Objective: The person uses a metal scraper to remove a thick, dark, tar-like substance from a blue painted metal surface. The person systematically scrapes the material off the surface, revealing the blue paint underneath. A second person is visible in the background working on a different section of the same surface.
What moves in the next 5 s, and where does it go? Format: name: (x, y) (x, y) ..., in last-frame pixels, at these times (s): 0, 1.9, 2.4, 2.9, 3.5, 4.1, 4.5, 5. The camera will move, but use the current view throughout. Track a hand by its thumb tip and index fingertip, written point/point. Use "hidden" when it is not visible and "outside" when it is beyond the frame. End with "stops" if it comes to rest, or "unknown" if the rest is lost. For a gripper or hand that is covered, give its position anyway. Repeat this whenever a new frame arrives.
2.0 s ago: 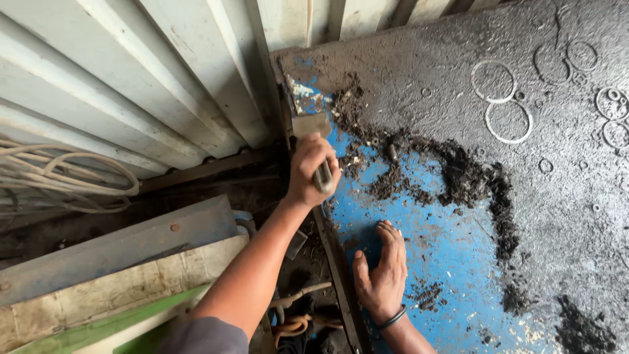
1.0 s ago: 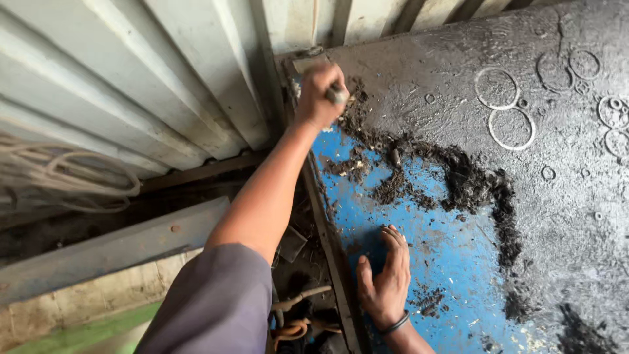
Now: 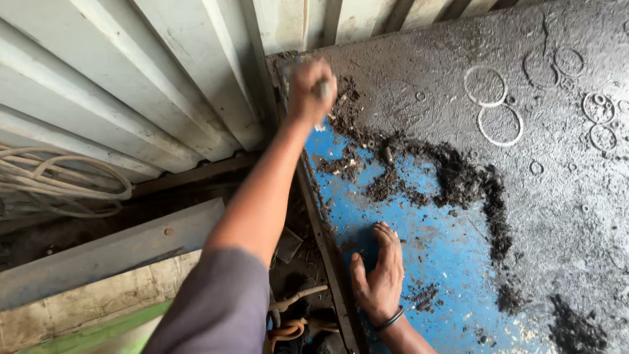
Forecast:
metal scraper: (307, 75) (262, 32) hidden hidden (257, 21) (290, 42) (287, 38) (320, 41)
left hand: (335, 85)/(329, 92) outside/(256, 6) unknown

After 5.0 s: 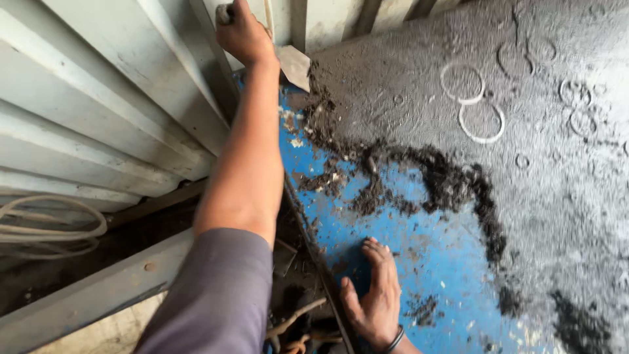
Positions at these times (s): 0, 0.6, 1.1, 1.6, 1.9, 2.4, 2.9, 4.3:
metal scraper: (287, 61) (264, 68) (293, 73) (300, 66) (309, 67) (351, 67) (357, 70) (283, 81)
left hand: outside/(243, 16) outside/(224, 19) (226, 15)/(236, 32) (246, 5)/(258, 25) (254, 15)/(265, 31) outside/(317, 9) outside/(309, 9) (233, 13)/(244, 31)

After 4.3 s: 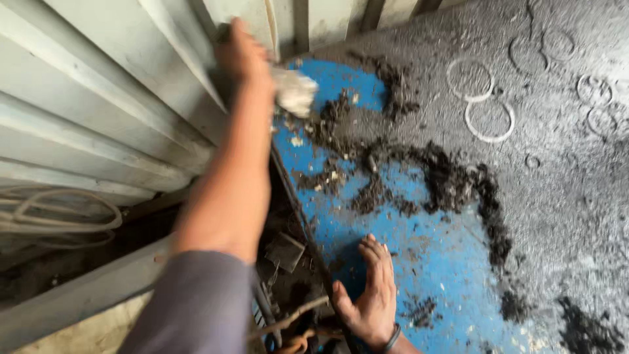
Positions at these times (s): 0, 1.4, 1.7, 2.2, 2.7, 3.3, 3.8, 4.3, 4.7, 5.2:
metal scraper: (286, 85) (403, 108) (340, 92) (390, 109) (426, 124) (391, 118) (287, 99) (287, 103) (302, 109) (352, 126)
left hand: (237, 19)/(248, 36) (377, 38)/(382, 51) (335, 22)/(335, 39) (370, 39)/(371, 58) (396, 58)/(396, 73) (366, 67)/(372, 71) (238, 32)/(242, 47) (232, 32)/(238, 51) (258, 34)/(265, 58) (316, 64)/(320, 79)

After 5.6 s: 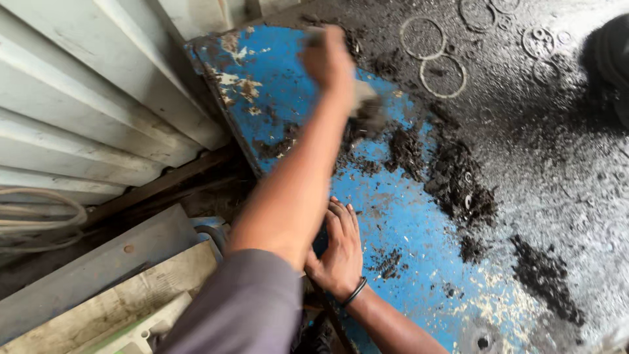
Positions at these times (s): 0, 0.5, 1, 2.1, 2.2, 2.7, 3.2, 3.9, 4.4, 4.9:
metal scraper: (359, 92) (313, 64) (451, 96) (441, 129) (403, 125) (231, 97) (269, 118) (452, 162) (486, 229) (317, 149)
left hand: (330, 30)/(334, 47) outside (451, 43)/(454, 61) (443, 81)/(440, 95) (395, 62)/(397, 76) (178, 36)/(181, 52) (223, 65)/(226, 79) (483, 168)/(468, 138) (344, 198)/(337, 195) (379, 276)/(376, 273)
right hand: (307, 242)/(322, 209) (313, 240)/(329, 208) (316, 238)/(331, 205) (312, 232)/(322, 206) (313, 231)/(324, 206) (313, 231)/(323, 207) (311, 230)/(320, 208) (416, 180)/(434, 164) (482, 219)/(490, 216) (313, 154)/(320, 144)

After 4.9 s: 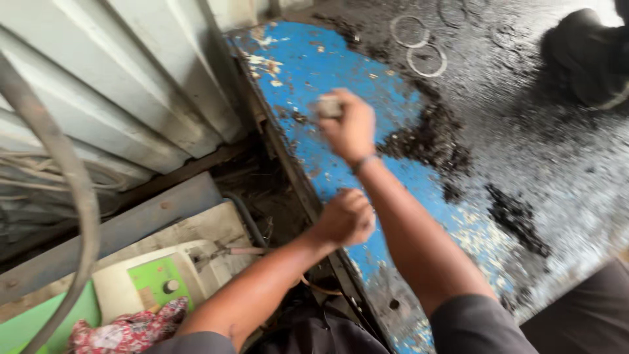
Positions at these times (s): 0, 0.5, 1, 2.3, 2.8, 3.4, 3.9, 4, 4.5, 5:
metal scraper: (324, 108) (294, 111) (318, 128) (358, 232) (423, 181) (442, 158) (458, 145) (399, 183) (401, 204) (423, 205)
left hand: (372, 214)/(370, 210) (378, 221)/(374, 215) (373, 224)/(368, 220) (329, 181)/(332, 171) (326, 174)/(329, 166) (336, 175)/(335, 167) (342, 175)/(338, 166) stops
right hand: (321, 112)/(327, 105) (254, 105)/(256, 100) (288, 120)/(294, 113) (339, 268)/(338, 255) (402, 183)/(398, 179) (428, 155)/(425, 150) (446, 148)/(439, 149) (400, 185)/(399, 181) (400, 211)/(395, 204) (427, 204)/(424, 201)

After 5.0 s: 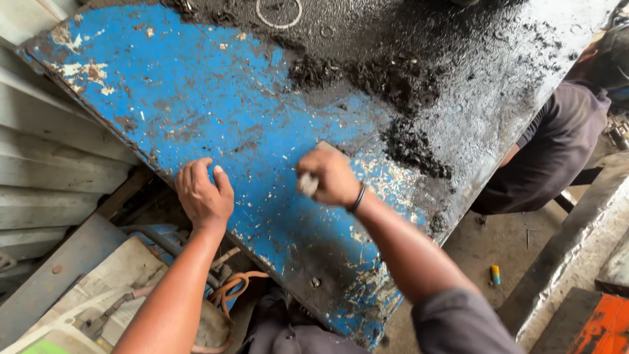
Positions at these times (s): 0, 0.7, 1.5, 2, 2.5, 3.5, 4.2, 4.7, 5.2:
metal scraper: (320, 165) (388, 111) (301, 162) (333, 88) (356, 66) (318, 101) (347, 79) (348, 62) (269, 123)
right hand: (324, 162)/(319, 161) (373, 111)/(368, 124) (289, 173)/(294, 173) (326, 77)/(324, 80) (346, 56)/(341, 65) (309, 101)/(310, 102) (343, 68)/(340, 76) (348, 39)/(349, 37) (250, 116)/(259, 114)

